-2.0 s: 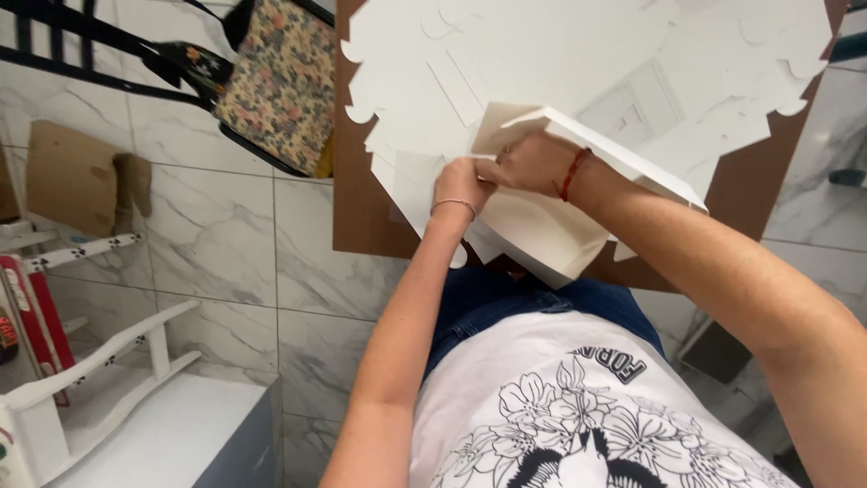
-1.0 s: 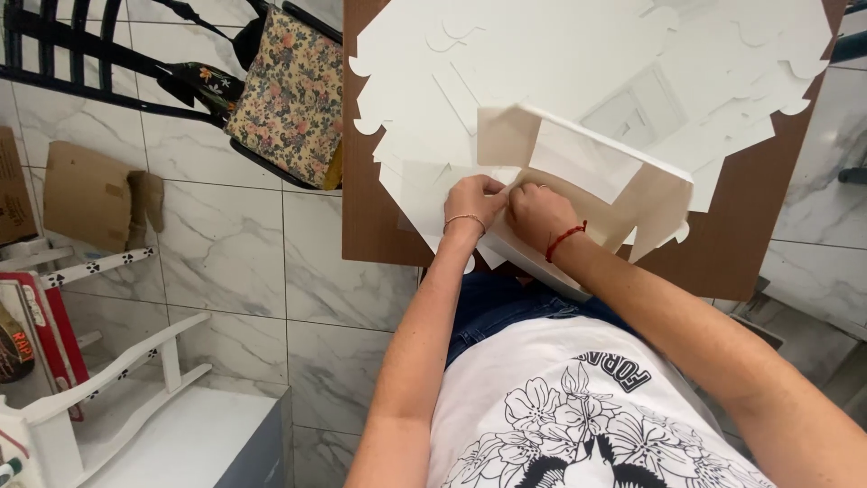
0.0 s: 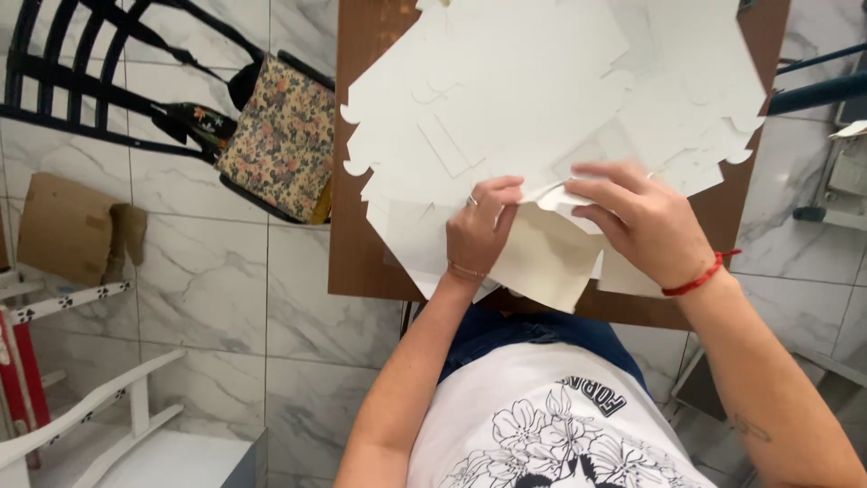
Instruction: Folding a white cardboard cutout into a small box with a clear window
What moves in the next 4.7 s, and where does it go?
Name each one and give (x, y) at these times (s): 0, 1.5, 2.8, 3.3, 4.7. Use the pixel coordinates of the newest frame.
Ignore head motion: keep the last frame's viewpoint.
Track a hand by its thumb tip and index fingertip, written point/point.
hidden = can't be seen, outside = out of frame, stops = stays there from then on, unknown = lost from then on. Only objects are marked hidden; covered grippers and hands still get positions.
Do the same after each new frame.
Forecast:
white cardboard box with clear window: (553, 241) (566, 219) (562, 199) (567, 201) (566, 220)
left hand: (517, 194)/(516, 198) (535, 185)/(528, 192) (609, 236)/(616, 234) (611, 233)/(605, 220) (545, 213)/(540, 208)
right hand: (579, 201)/(570, 185) (617, 260)/(632, 181) (619, 232)/(649, 197) (607, 238)/(633, 196) (642, 216)/(645, 209)

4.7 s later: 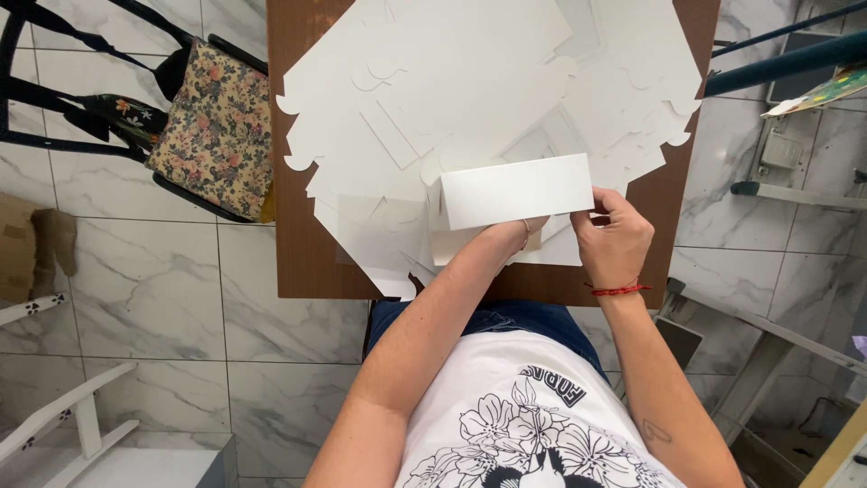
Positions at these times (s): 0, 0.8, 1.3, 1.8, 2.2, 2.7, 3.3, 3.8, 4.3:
white cardboard box with clear window: (509, 206) (486, 218) (488, 222) (486, 224) (488, 222) (492, 223) (499, 232) (490, 226) (488, 221)
left hand: (492, 199)/(488, 194) (524, 177)/(516, 177) (541, 187)/(535, 195) (531, 195)/(534, 203) (535, 187)/(539, 199) (552, 189)/(545, 193) (453, 238)/(446, 158) (438, 232)/(461, 225) (424, 250)/(457, 232)
right hand: (577, 200)/(580, 192) (582, 195)/(581, 194) (556, 198)/(562, 204) (557, 200)/(559, 204) (561, 198)/(560, 196) (563, 199)/(560, 198) (569, 236)/(556, 175) (540, 261)/(530, 237) (530, 266)/(524, 241)

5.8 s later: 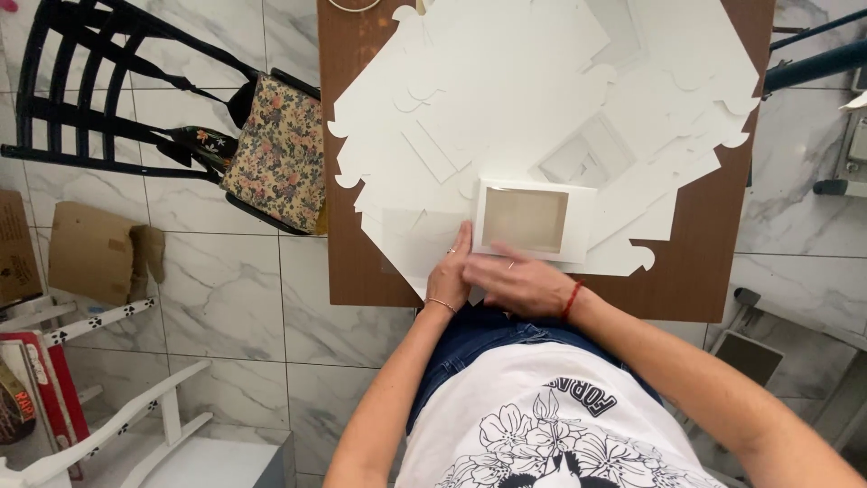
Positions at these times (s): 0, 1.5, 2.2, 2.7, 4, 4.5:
white cardboard box with clear window: (531, 224) (632, 170) (583, 128) (553, 138) outside outside
left hand: (476, 260)/(468, 223) (473, 214)/(469, 180) (556, 178)/(538, 137) (476, 135)/(469, 136) outside (386, 1)/(353, 5)
right hand: (484, 294)/(471, 263) (627, 238)/(659, 223) (619, 152)/(621, 155) (590, 178)/(578, 153) (555, 124)/(561, 91) (607, 167)/(611, 155)

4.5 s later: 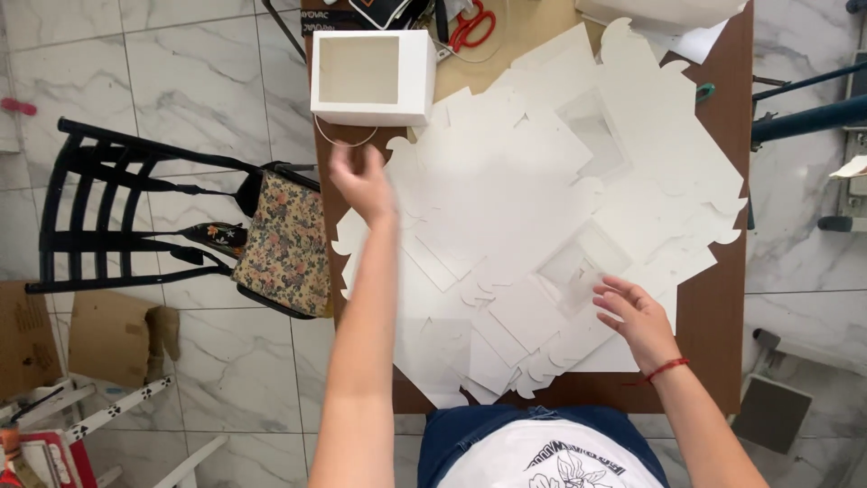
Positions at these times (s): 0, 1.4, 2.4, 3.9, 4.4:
white cardboard cutout with clear window: (580, 274) (691, 308) (526, 258) stops
left hand: (378, 146)/(347, 148) (513, 383)/(509, 372) (535, 382)/(518, 335) (504, 394)/(510, 372) (500, 386)/(510, 368)

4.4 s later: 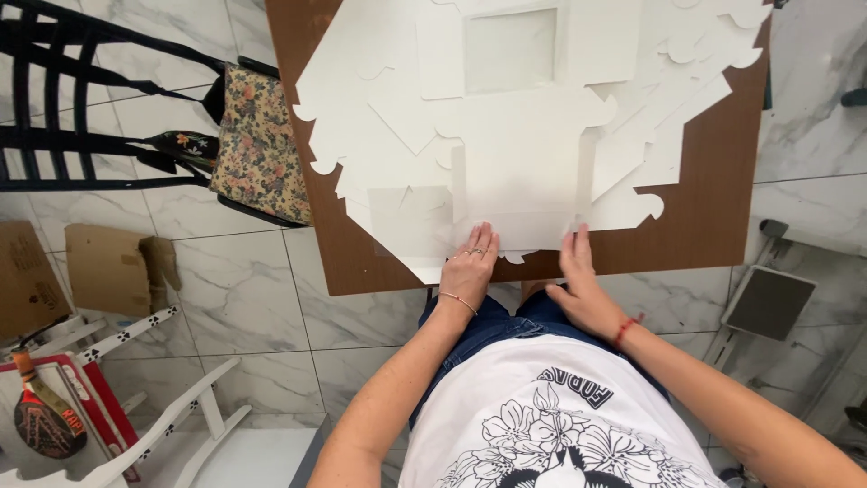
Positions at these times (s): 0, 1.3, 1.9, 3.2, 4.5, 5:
white cardboard cutout with clear window: (518, 108) (503, 101) (506, 102) (503, 146) (488, 168) (497, 165)
left hand: (487, 256)/(497, 235) (479, 196)/(464, 179) (435, 141)/(402, 132) (435, 144)/(402, 121) (418, 148)/(380, 134) (468, 163)/(418, 114)
right hand: (547, 286)/(566, 231) (560, 179)/(576, 163) (596, 111)/(619, 96) (591, 88)/(615, 75) (588, 129)/(592, 116) (553, 148)/(581, 98)

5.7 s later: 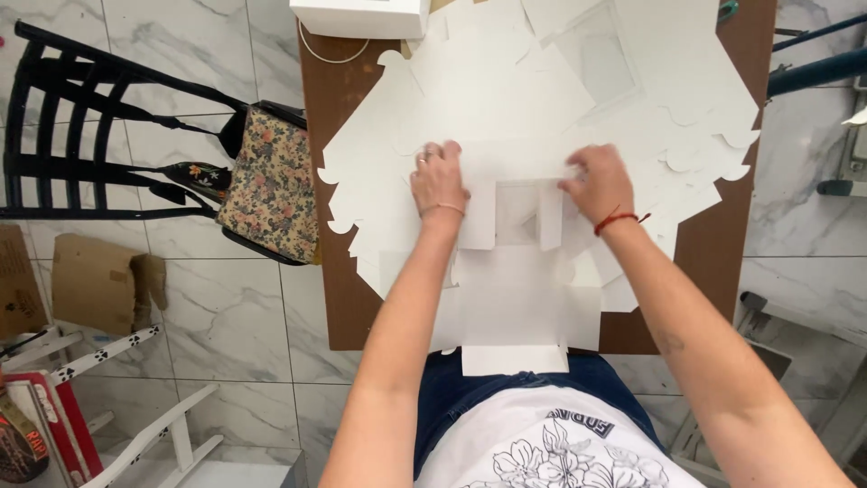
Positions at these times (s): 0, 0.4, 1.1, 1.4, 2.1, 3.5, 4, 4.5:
white cardboard cutout with clear window: (512, 251) (514, 249) (516, 241) (514, 243) (509, 251) (480, 277) (515, 269) (492, 262)
left hand: (460, 188)/(452, 156) (462, 183)/(436, 151) (494, 190)/(476, 148) (469, 155)/(461, 136) (472, 180)/(471, 180) (430, 222)/(421, 201) (502, 251)/(500, 252) (582, 339)/(562, 321)
right hand: (561, 189)/(572, 165) (573, 170)/(602, 151) (533, 168)/(560, 136) (559, 164)/(552, 144) (565, 182)/(568, 184) (538, 240)/(562, 197) (596, 250)/(604, 246) (581, 319)/(589, 314)

